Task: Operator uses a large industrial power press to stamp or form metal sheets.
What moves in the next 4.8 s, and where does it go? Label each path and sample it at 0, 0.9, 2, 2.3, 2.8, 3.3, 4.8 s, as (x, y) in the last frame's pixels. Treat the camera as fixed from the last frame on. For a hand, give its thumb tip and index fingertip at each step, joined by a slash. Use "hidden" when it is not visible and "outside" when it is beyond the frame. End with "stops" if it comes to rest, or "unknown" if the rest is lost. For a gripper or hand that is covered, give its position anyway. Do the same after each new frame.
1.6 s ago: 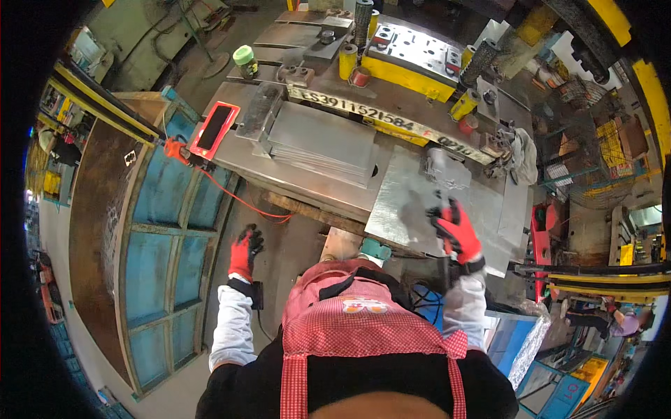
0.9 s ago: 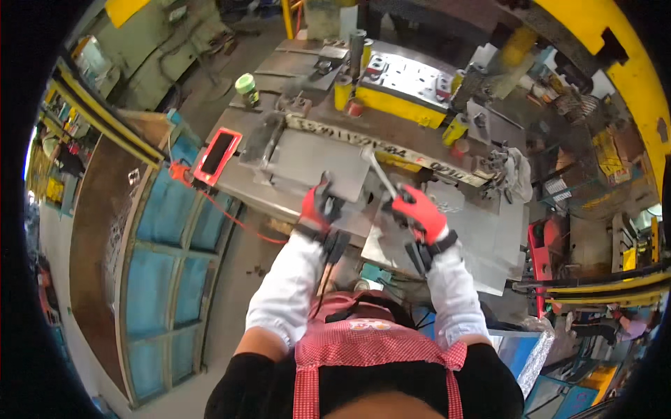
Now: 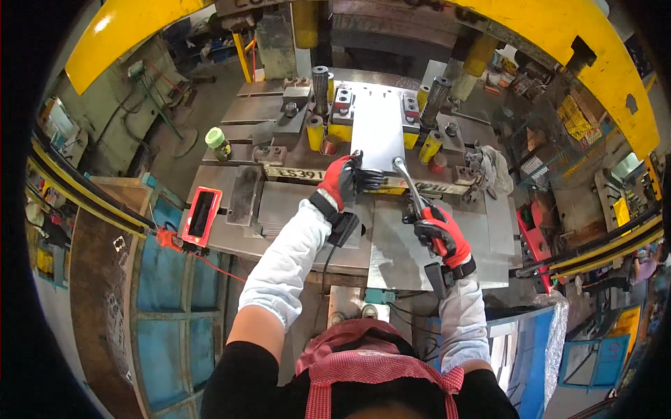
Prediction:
metal pickup tool with red handle: (415, 196) (415, 195) (418, 184) (393, 121) (453, 226) (442, 239) (467, 251)
rectangular steel sheet: (377, 132) (382, 130) (383, 133) (375, 130) (375, 135) (380, 131) (381, 113)
left hand: (358, 154)/(371, 157) (360, 148)/(374, 153) (361, 150)/(375, 155) (355, 150)/(369, 153) (354, 152)/(369, 159) (358, 152)/(373, 160) (309, 273)/(311, 258)
right hand: (423, 223)/(419, 217) (421, 220)/(419, 219) (422, 213)/(418, 205) (398, 140)/(392, 137) (457, 253)/(455, 240) (442, 260)/(440, 251) (467, 261)/(453, 266)

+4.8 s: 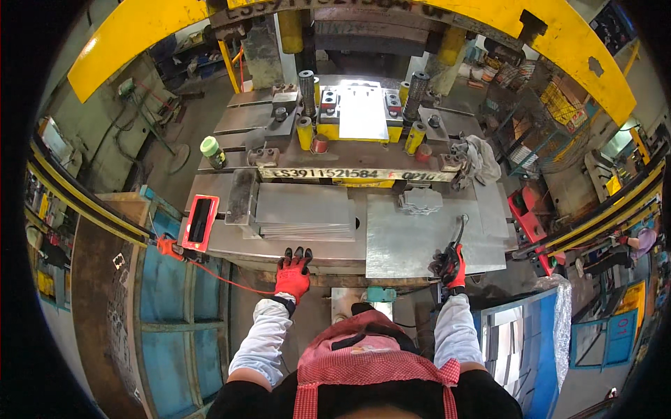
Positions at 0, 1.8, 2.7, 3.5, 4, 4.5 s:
metal pickup tool with red handle: (459, 237) (382, 108) (450, 203) (391, 125) (407, 126) (472, 239)
rectangular steel sheet: (363, 112) (363, 112) (344, 165) (370, 130) (362, 129) (363, 126)
small stamped metal plate: hidden (362, 94) (421, 199) stops
left hand: (307, 272)/(307, 257) (369, 159)/(376, 158) (303, 156)/(303, 152) (348, 158)/(367, 157) (346, 152)/(363, 156) (347, 149)/(363, 154)
right hand: (461, 246)/(448, 253) (387, 122)/(379, 121) (456, 241)/(461, 212) (402, 151)/(398, 141) (406, 154)/(411, 138) (458, 249)/(461, 245)

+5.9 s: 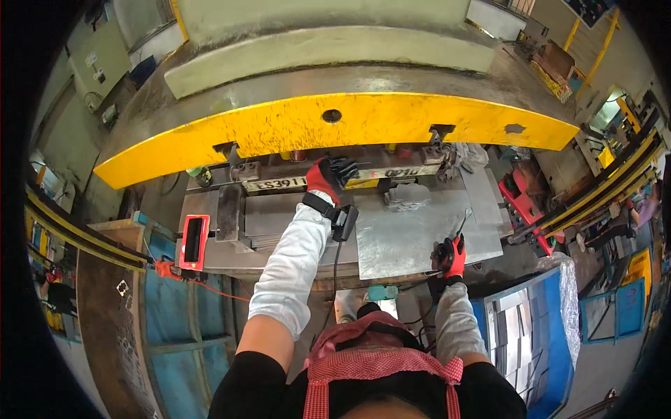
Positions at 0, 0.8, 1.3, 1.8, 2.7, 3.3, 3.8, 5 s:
metal pickup tool with red handle: (461, 228) (422, 166) (387, 162) (434, 210) (342, 201) (392, 186) (383, 176) (385, 178)
rectangular steel sheet: hidden (337, 130) (311, 195) hidden hidden hidden hidden hidden
rectangular steel sheet: (278, 213) (278, 213) (278, 213) (278, 213) (277, 213) (343, 128) stops
small stamped metal plate: hidden hidden (351, 134) (403, 194) (403, 194) (403, 194) hidden hidden
left hand: (324, 156)/(345, 156) (325, 158)/(340, 159) (303, 246)/(303, 228) (119, 335)/(118, 325) (297, 232)/(306, 222) (317, 149)/(325, 149) (323, 150)/(335, 150) (323, 149)/(335, 148)
right hand: (448, 241)/(453, 235) (415, 197)/(421, 178) (398, 193)/(392, 178) (441, 229)/(438, 230) (365, 221)/(359, 206) (407, 219)/(399, 203) (399, 202)/(393, 185) (401, 200)/(395, 191)

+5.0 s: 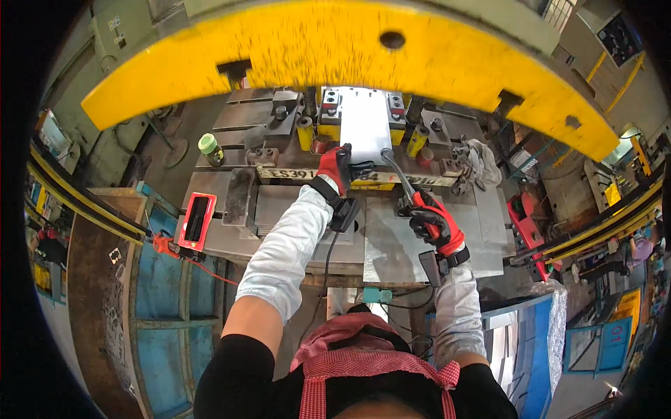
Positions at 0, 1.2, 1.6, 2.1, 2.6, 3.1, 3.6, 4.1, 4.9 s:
metal pickup tool with red handle: (404, 183) (378, 116) (442, 213) (438, 218) (462, 248) (463, 246) (461, 246) (460, 246) (387, 124)
rectangular steel sheet: (365, 126) (361, 126) (361, 133) (354, 111) (361, 117) stops
small stamped metal plate: hidden (361, 98) (419, 186) (416, 202) stops
left hand: (343, 145)/(355, 146) (349, 149)/(357, 150) (334, 148)/(344, 149) (343, 126)/(350, 125) (302, 263)/(297, 246) (300, 271)/(297, 253) (298, 269)/(297, 253) (298, 271)/(296, 251) (330, 240)/(321, 233)
right hand: (417, 208)/(412, 198) (385, 123)/(380, 126) (442, 237)/(443, 219) (439, 242)/(440, 232) (449, 259)/(450, 260) (450, 257)/(450, 260) (448, 259)/(451, 258) (448, 258)/(451, 257) (401, 151)/(396, 145)

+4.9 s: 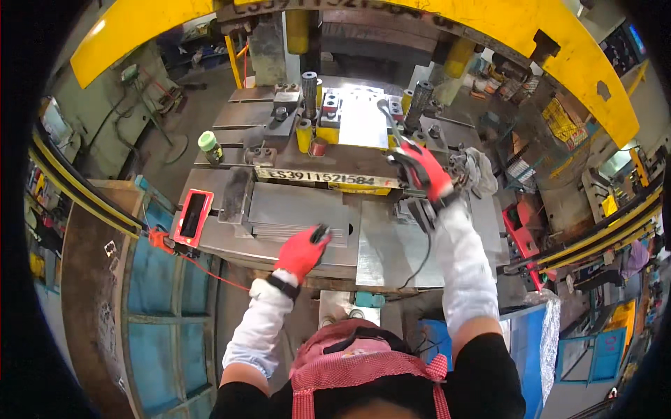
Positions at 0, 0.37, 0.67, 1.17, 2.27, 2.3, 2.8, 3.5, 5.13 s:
metal pickup tool with red handle: (394, 130) (415, 131) (438, 234) (395, 228) (418, 147) (429, 162) (461, 253) (462, 253) (393, 116)
rectangular steel sheet: (363, 118) (363, 118) (374, 119) (343, 214) (366, 132) (367, 131) (368, 130) (371, 128) (379, 130)
small stamped metal plate: hidden (390, 98) (421, 205) (420, 209) (420, 209) (420, 209) (420, 209) (420, 209) hidden
left hand: (331, 241)/(321, 233) (361, 142)/(372, 148) (355, 136)/(360, 136) (300, 187)/(304, 180) (343, 159)/(358, 164) (343, 159)/(358, 164) (347, 155)/(362, 160) stops
right hand: (406, 157)/(402, 151) (413, 169)/(412, 155) (438, 256)/(437, 242) (423, 256)/(425, 220) (412, 169)/(416, 159) (420, 182)/(425, 169) (449, 261)/(448, 262) (450, 262)/(449, 263) (396, 126)/(389, 125)

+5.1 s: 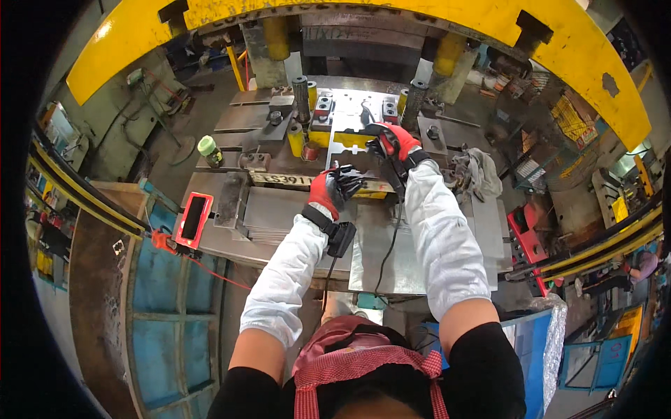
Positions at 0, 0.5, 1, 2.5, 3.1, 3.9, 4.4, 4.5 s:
metal pickup tool with red handle: (373, 119) (438, 237) (437, 227) (385, 205) (381, 200) stops
rectangular steel sheet: (354, 136) (273, 259) (91, 298) hidden hidden hidden hidden hidden
rectangular steel sheet: (279, 208) (279, 208) (279, 208) (347, 138) (342, 140) (341, 139) (344, 164) (342, 151)
small stamped metal plate: (358, 108) (412, 211) (411, 212) (411, 212) hidden hidden hidden hidden
left hand: (331, 162)/(348, 165) (230, 306)/(240, 296) (124, 291)/(119, 289) (330, 142)/(338, 143) (330, 157)/(343, 163) (330, 157)/(342, 162) (328, 159)/(340, 163) (320, 158)/(331, 162)
right hand: (376, 129)/(369, 128) (442, 255)/(436, 247) (428, 255)/(437, 235) (395, 240)/(388, 221) (391, 231)/(392, 226) (390, 230)/(387, 219) (386, 227)/(381, 221) (383, 227)/(377, 218)

